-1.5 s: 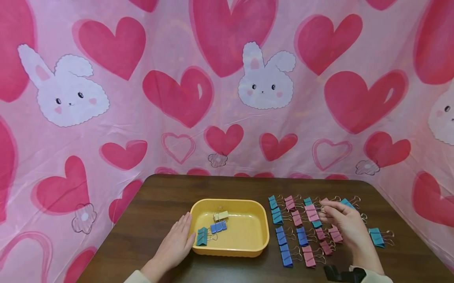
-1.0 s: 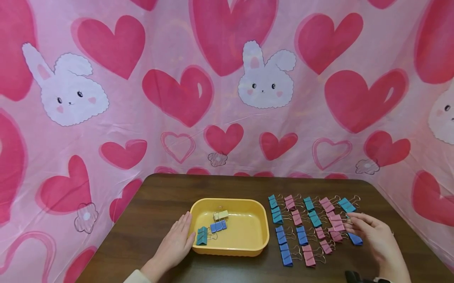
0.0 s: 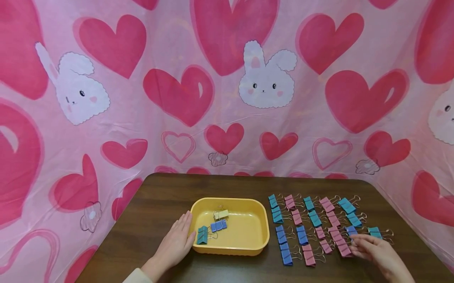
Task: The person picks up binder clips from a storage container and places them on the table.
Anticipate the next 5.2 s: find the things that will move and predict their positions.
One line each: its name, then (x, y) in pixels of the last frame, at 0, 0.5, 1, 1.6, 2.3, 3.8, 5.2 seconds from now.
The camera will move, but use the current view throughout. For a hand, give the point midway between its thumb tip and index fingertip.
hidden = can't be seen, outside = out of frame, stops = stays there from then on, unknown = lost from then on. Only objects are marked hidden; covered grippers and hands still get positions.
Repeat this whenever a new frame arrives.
right hand: (357, 243) (353, 247) (355, 242) (338, 209) (280, 191) (216, 214) (205, 237)

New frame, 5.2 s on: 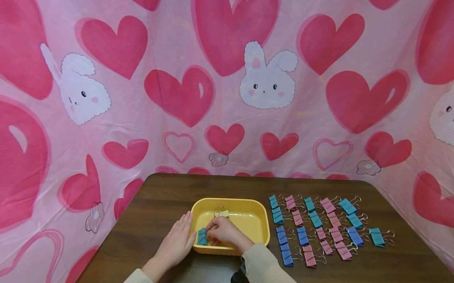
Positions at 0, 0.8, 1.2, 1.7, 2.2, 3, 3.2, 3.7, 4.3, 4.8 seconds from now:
teal binder clip: (203, 237) (211, 226) (221, 217) (236, 209) (258, 200) (307, 200) (315, 202) (343, 211) (365, 238) (368, 254)
right hand: (205, 237) (218, 221) (230, 211) (246, 203) (268, 194) (323, 194) (331, 197) (361, 208) (383, 233) (381, 247)

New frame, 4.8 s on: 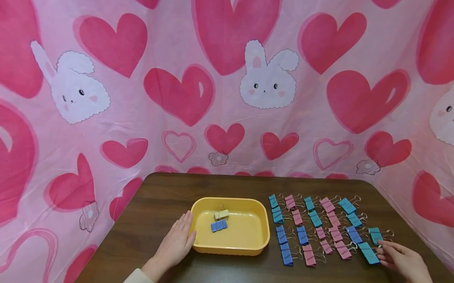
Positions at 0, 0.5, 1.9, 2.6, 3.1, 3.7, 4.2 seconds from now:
right hand: (381, 246) (382, 245) (300, 190) (254, 194) (229, 203) (216, 212) (214, 217)

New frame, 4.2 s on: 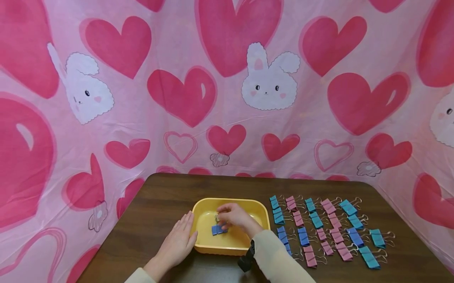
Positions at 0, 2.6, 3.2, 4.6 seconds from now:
blue binder clip: (219, 230) (257, 207) (295, 198) hidden
right hand: (216, 218) (265, 198) (307, 190) unknown

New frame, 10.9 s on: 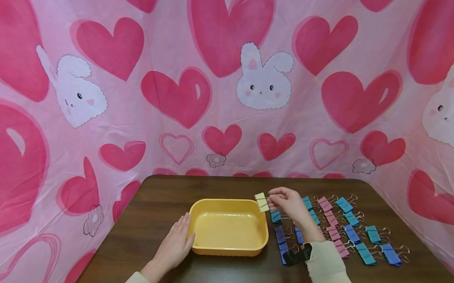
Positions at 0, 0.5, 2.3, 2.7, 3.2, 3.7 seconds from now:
yellow binder clip: (262, 202) (300, 195) hidden (369, 215) (368, 218) hidden
right hand: (271, 197) (313, 192) unknown

